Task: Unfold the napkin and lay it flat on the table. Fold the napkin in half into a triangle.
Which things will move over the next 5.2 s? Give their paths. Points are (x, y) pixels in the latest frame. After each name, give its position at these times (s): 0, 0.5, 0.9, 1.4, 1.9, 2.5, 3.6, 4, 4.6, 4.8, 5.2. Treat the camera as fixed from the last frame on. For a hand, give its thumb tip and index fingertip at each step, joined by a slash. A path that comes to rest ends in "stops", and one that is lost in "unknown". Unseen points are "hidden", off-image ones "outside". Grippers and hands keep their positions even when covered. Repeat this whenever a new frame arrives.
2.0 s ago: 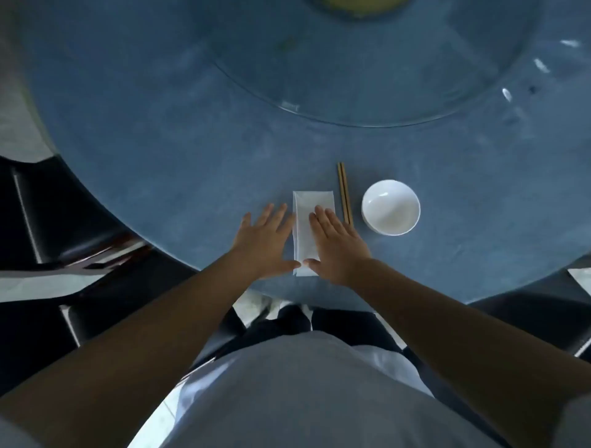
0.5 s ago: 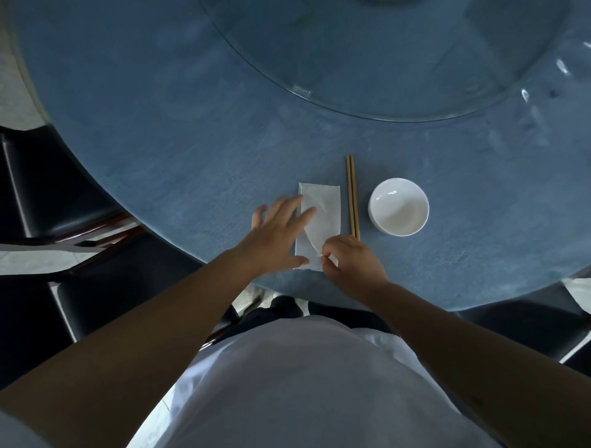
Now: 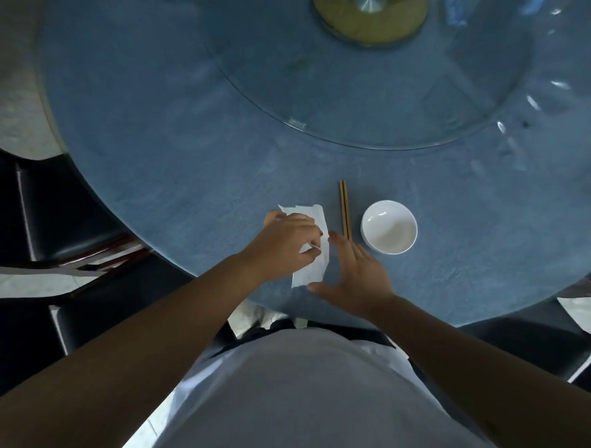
white paper napkin: (311, 248) (304, 233) (281, 242) (274, 229) (268, 219) (268, 219) (268, 219) (268, 219) (271, 224) (269, 234) (269, 237)
left hand: (314, 247)/(314, 247) (282, 224)/(287, 224) (248, 202)/(248, 213) (236, 199)/(236, 210) (235, 198)/(220, 186) (257, 233)/(237, 196) (238, 262)/(216, 246) (229, 253)/(229, 260) (233, 250)/(228, 246) (222, 255)/(219, 248) (225, 242)/(222, 244)
right hand: (308, 284)/(330, 237) (327, 230)/(321, 231) (324, 209)/(327, 217) (309, 189)/(311, 197) (309, 170)/(315, 168) (279, 221)/(289, 187) (296, 257)/(298, 222) (311, 259)/(309, 244) (313, 257)/(315, 256) (304, 282)/(308, 279) (301, 211)/(302, 199)

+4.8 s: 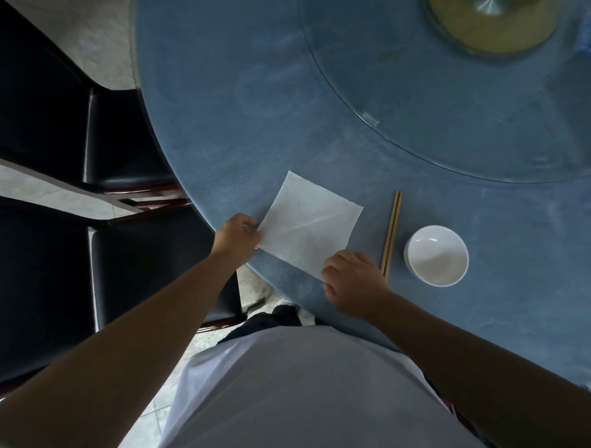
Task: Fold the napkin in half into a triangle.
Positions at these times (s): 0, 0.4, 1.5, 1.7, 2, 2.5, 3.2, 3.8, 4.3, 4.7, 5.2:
white paper napkin: (308, 224) (307, 227) (311, 222) (311, 222) (307, 218) (306, 219) (305, 238) stops
left hand: (257, 231)/(256, 225) (264, 220)/(261, 221) (283, 190)/(280, 181) (294, 191)/(287, 185) (294, 182)/(293, 183) (287, 191)/(288, 190) (273, 237)/(277, 237) (287, 249)/(281, 221) (286, 249)/(258, 215) (300, 247)/(281, 213) (304, 262)/(274, 215)
right hand: (332, 284)/(335, 282) (348, 212)/(352, 200) (339, 195)/(343, 190) (332, 195)/(337, 192) (322, 198)/(333, 174) (332, 194)/(328, 191) (338, 242)/(333, 240) (324, 258)/(328, 232) (321, 255)/(336, 224) (320, 249)/(340, 219) (313, 257)/(345, 219)

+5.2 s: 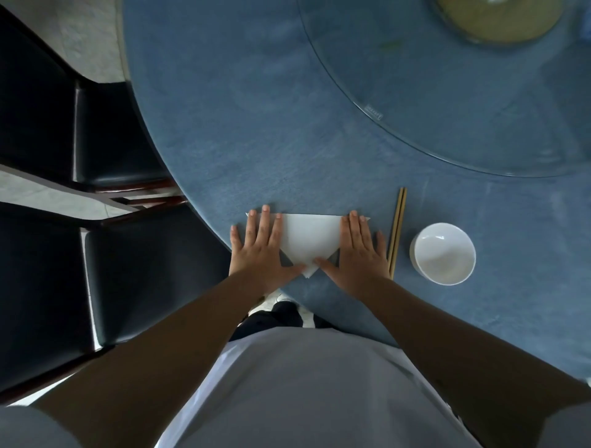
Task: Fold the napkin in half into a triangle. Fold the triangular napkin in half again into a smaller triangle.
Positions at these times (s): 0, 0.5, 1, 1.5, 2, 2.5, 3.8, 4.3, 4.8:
white paper napkin: (309, 236) (309, 236) (309, 236) (308, 238) (304, 239) (290, 239) (316, 218) stops
left hand: (308, 263)/(276, 214) (314, 273)/(278, 213) (284, 234)/(263, 203) (267, 216)/(267, 217) (255, 223)/(255, 226) (254, 211)/(254, 214) (285, 226)/(291, 206) (279, 257)/(286, 227) (286, 259)/(288, 229)
right hand: (317, 257)/(348, 217) (307, 270)/(342, 216) (328, 239)/(348, 213) (352, 218)/(349, 223) (348, 223)/(347, 226) (329, 224)/(335, 226) (341, 239)/(332, 233) (342, 252)/(323, 247) (327, 256)/(328, 255)

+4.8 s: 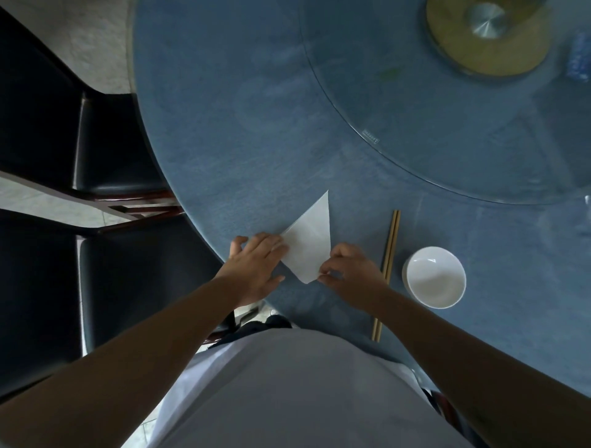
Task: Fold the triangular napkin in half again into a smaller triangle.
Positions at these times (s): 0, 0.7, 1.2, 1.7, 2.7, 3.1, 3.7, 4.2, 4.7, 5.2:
white paper napkin: (309, 238) (313, 230) (312, 225) (314, 223) (315, 216) (315, 216) (315, 216) (315, 216) (315, 216) (332, 207)
left hand: (280, 277)/(283, 247) (282, 253)/(279, 245) (274, 242)/(270, 242) (274, 244)/(269, 241) (304, 280)/(300, 241) (292, 286)/(282, 244) (296, 284)/(286, 241) (290, 292)/(277, 248) (318, 259)/(314, 247) (318, 243)/(317, 246)
right hand: (321, 276)/(322, 274) (322, 225)/(330, 234) (324, 212)/(328, 222) (324, 215)/(331, 221) (313, 276)/(318, 242) (319, 275)/(329, 240) (319, 235)/(319, 204) (320, 219)/(323, 191) (340, 208)/(342, 192) (347, 218)/(343, 203)

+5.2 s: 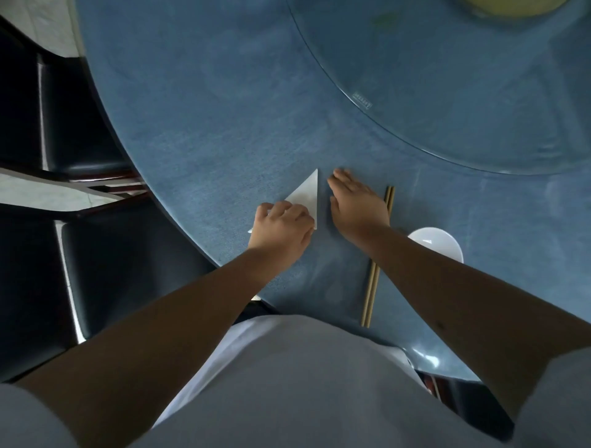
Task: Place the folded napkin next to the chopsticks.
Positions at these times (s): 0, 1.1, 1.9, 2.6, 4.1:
white paper napkin: (304, 200) (276, 278) (273, 414) (338, 317) (403, 276)
left hand: (304, 227)/(303, 230) (259, 209)/(274, 206) (321, 220)/(319, 226) (334, 223)/(338, 224) (346, 246)/(364, 218)
right hand: (336, 197)/(332, 179) (304, 216)/(295, 217) (314, 268)/(311, 273) (330, 304)/(324, 313) (342, 317)/(343, 295)

